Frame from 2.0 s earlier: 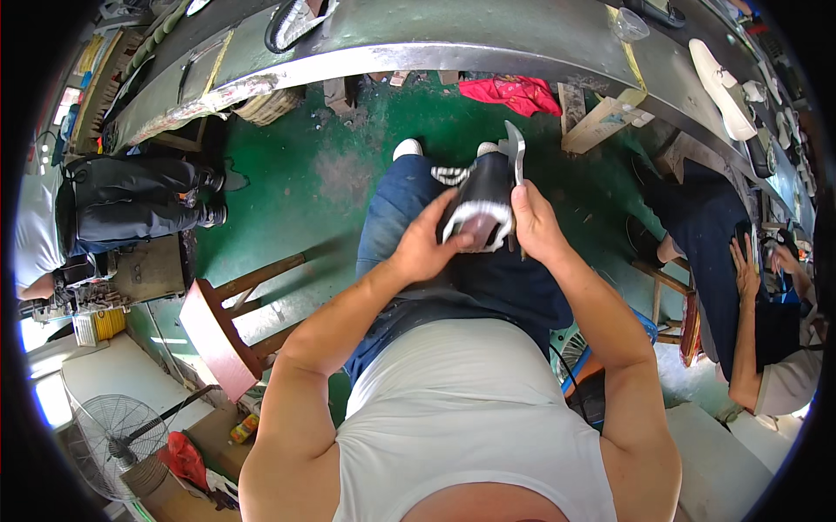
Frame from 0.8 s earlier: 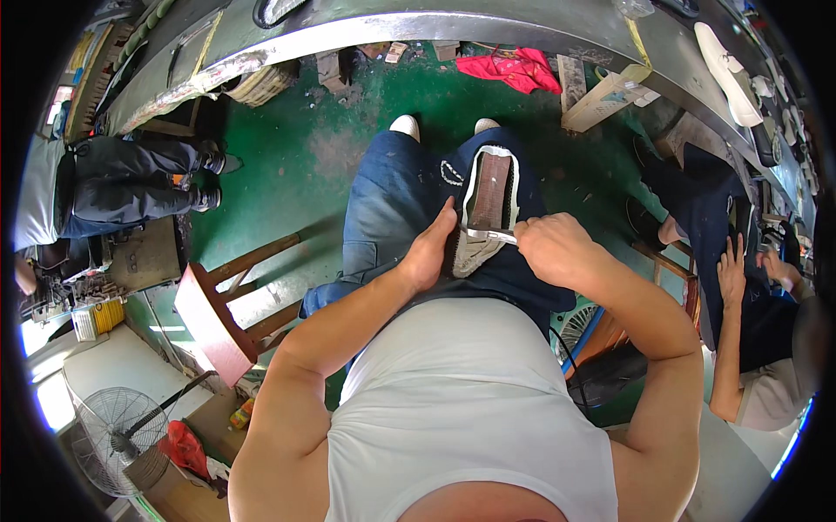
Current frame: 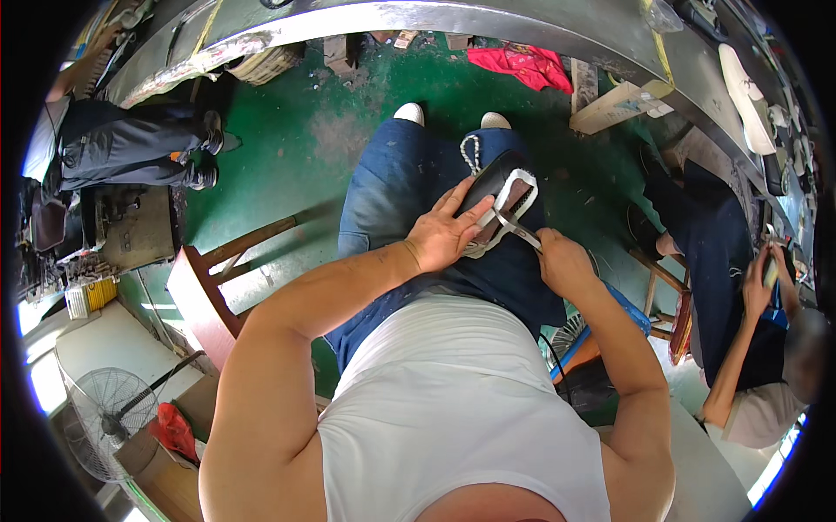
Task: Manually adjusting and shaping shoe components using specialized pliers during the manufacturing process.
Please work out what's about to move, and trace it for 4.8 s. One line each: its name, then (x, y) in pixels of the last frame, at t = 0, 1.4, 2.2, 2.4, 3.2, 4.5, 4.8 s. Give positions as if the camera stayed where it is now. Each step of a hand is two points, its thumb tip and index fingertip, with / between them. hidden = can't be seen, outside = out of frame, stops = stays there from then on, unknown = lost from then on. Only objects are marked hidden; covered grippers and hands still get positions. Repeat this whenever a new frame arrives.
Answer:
metal lasting pliers: (521, 232) (553, 225) (511, 229) (496, 225) (503, 229) (505, 208) (495, 255)
black shoe on last: (498, 205) (480, 182) (477, 225) (468, 223) (474, 216) (467, 220) (468, 218)
left hand: (473, 227)/(488, 198) (473, 193)/(478, 136) (462, 199)/(472, 189) (448, 192)/(463, 185) (470, 213)/(481, 181) (472, 213)/(458, 179) (478, 210)/(472, 182)
right hand: (538, 253)/(543, 242) (541, 246)/(536, 237) (524, 258)/(532, 239) (502, 250)/(516, 245) (502, 243)/(493, 249) (509, 227)/(525, 230) (506, 277)/(515, 267)

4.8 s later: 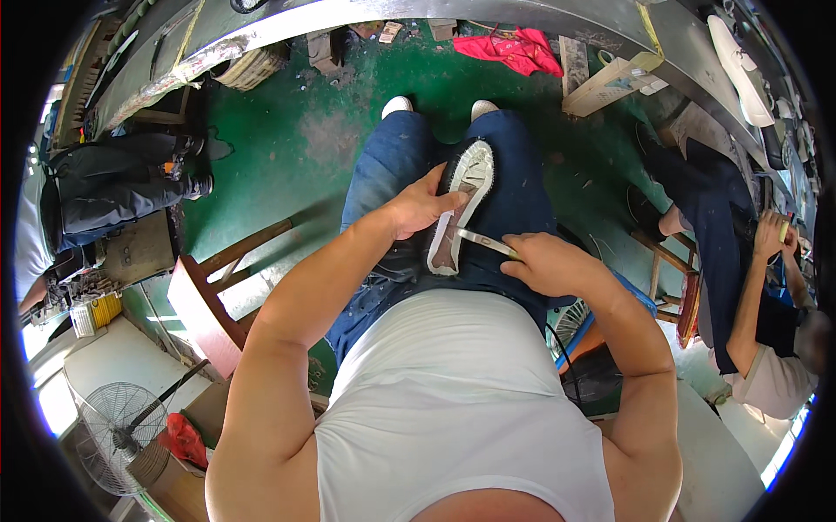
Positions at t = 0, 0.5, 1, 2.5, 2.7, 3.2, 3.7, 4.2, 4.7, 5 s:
metal lasting pliers: (490, 243) (484, 249) (511, 235) (511, 179) (505, 176) (514, 212) (480, 205) (487, 199) (492, 192) (500, 184)
black shoe on last: (460, 206) (458, 207) (468, 206) outside outside stops
black shoe on last: (248, 4) hidden hidden hidden outside (322, 54) (435, 199) (443, 200) (452, 199) (456, 195)
left hand: (470, 198)/(463, 169) (464, 195)/(457, 162) (459, 240)/(439, 196) outside outside outside (419, 159)/(418, 124) (433, 158)/(433, 121) (446, 148)/(450, 118) (457, 147)/(457, 119)
right hand: (502, 266)/(512, 255) (493, 269)/(507, 257) (522, 255)/(532, 260) (520, 180)/(505, 203) (515, 176)/(501, 202) (518, 217)/(508, 234) (484, 246)/(479, 233) (479, 219)/(474, 216) (501, 196)/(480, 205) (496, 206)/(491, 209)

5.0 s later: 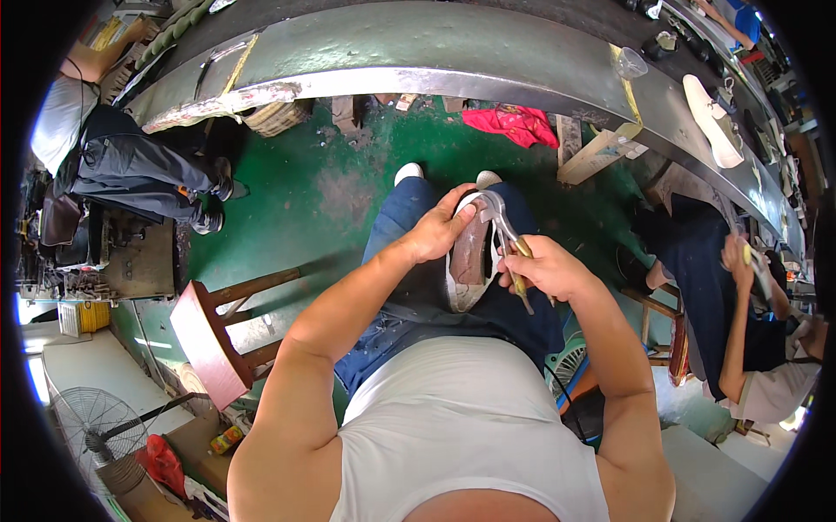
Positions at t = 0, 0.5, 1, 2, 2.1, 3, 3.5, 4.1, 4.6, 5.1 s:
metal lasting pliers: (509, 241) (491, 247) (558, 235) (527, 261) (528, 261) (489, 287) (520, 281) (514, 249) (493, 271) (549, 272)
black shoe on last: (472, 251) (462, 255) (479, 263) (492, 263) (492, 263) (492, 254) (502, 256) (493, 256) (489, 258) (477, 239)
left hand: (475, 210)/(474, 187) (461, 208)/(466, 190) (486, 305)/(482, 225) (474, 273)/(487, 244) (476, 274)/(489, 244) (456, 240)/(464, 247) (482, 269)/(496, 243) (471, 276)/(472, 237) (461, 299)/(464, 248) (500, 194)/(478, 179)
right hand: (506, 260)/(501, 263) (511, 275)/(514, 265) (525, 267)/(529, 251) (506, 279)/(506, 262) (509, 278)/(509, 263) (504, 310)/(509, 300) (532, 300)/(535, 284) (519, 261)/(528, 266) (503, 294)/(508, 293) (541, 290)/(539, 280)

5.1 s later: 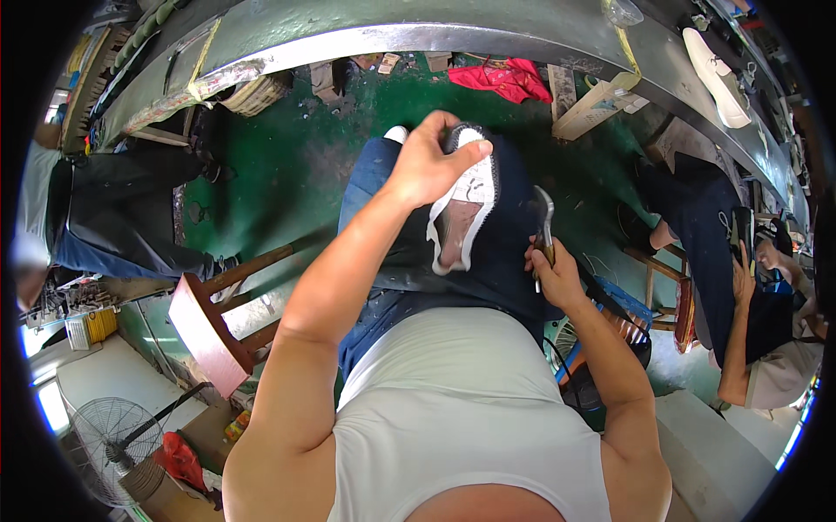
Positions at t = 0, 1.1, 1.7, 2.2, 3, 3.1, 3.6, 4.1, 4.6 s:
metal lasting pliers: (545, 232) (488, 224) (517, 178) (517, 229) (508, 224) (495, 227) (482, 211) (512, 196) outside
black shoe on last: (461, 200) (463, 213) (472, 218) (465, 219) (473, 219) (474, 217) (467, 220) (463, 216) (349, 22)
left hand: (482, 150)/(459, 135) (462, 187)/(459, 181) (485, 198)/(468, 191) (483, 201)/(462, 194) (474, 229)/(448, 183) (470, 236)/(440, 187) (462, 266)/(435, 203) (465, 195)/(443, 188) outside/(355, 3)
right hand: (536, 252)/(534, 241) (483, 245)/(487, 251) (518, 205)/(522, 219) (526, 249)/(534, 254) (515, 247)/(523, 259) (503, 242)/(516, 247) (492, 229)/(506, 234) (516, 198)/(517, 218) outside

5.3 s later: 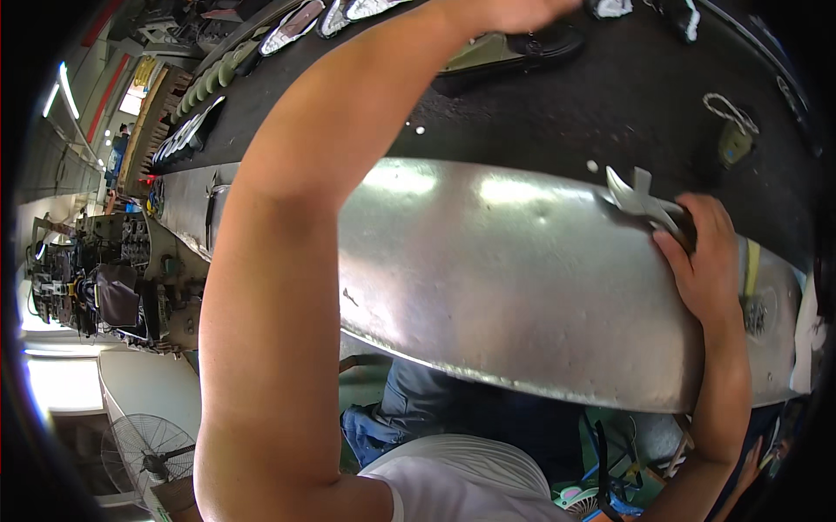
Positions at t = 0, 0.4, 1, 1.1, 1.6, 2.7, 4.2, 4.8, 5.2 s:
metal lasting pliers: (649, 206) (674, 242) (663, 233) (650, 221) (643, 179) (522, 459) (502, 458) (541, 467) (512, 482)
black shoe on last: (605, 7) outside outside outside outside hidden hidden hidden hidden
black shoe on last: (375, 5) (375, 5) outside outside (294, 291) (477, 503) (467, 485) (493, 465) (499, 457)
black shoe on last: (334, 16) (334, 16) outside outside (249, 245) (266, 395) stops
left hand: outside (329, 8)/(312, 12) outside/(356, 16) (374, 8)/(346, 25) (278, 288)/(267, 268) (489, 474)/(504, 435) (474, 437)/(480, 412) (490, 452)/(489, 413) (474, 471)/(479, 427)
right hand: (659, 233)/(680, 202) (677, 261)/(698, 223) (665, 253)/(689, 218) (659, 246)/(683, 211) (651, 207)/(671, 177) (505, 473)/(519, 456) (507, 475)/(519, 469) (526, 480)/(533, 470) (526, 498)/(527, 477)

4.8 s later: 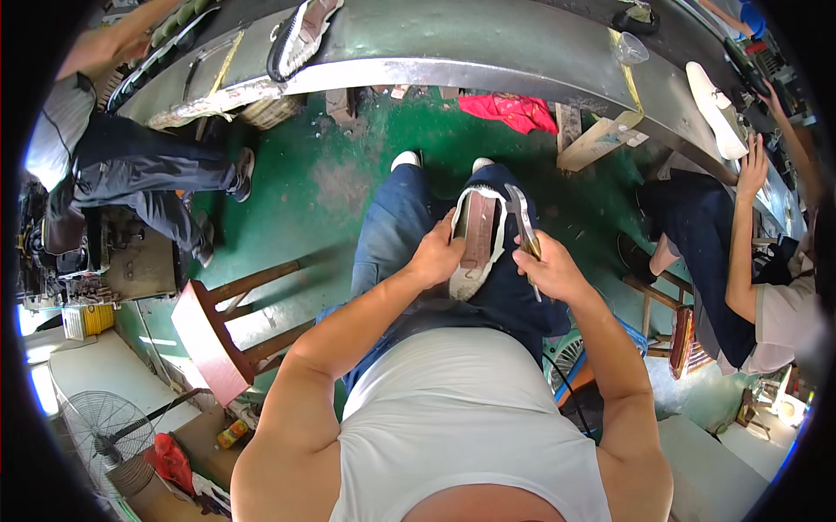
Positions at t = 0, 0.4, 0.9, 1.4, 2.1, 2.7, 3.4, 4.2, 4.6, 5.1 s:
metal lasting pliers: (526, 232) (502, 265) (483, 267) (501, 238) (498, 219) (546, 252) (509, 271) (493, 254) (492, 262) (510, 224)
black shoe on last: (477, 240) (479, 241) (476, 236) (480, 229) (473, 235) (471, 207) (473, 247) (471, 242) (478, 243) (484, 244)
left hand: (468, 241)/(457, 203) (455, 281)/(449, 229) (442, 233)/(445, 226) (465, 241)/(459, 214) (462, 253)/(448, 221) (440, 234)/(439, 171) (457, 248)/(451, 241) (460, 232)/(455, 213) (467, 243)/(462, 208) (479, 251)/(479, 214)
right hand: (517, 249)/(519, 248) (524, 285)/(516, 253) (498, 290)/(505, 281) (518, 257)/(520, 240) (505, 234)/(520, 238) (531, 277)/(531, 264) (519, 292)/(513, 266) (501, 275)/(504, 265) (500, 283)/(504, 271) (512, 235)/(517, 251)

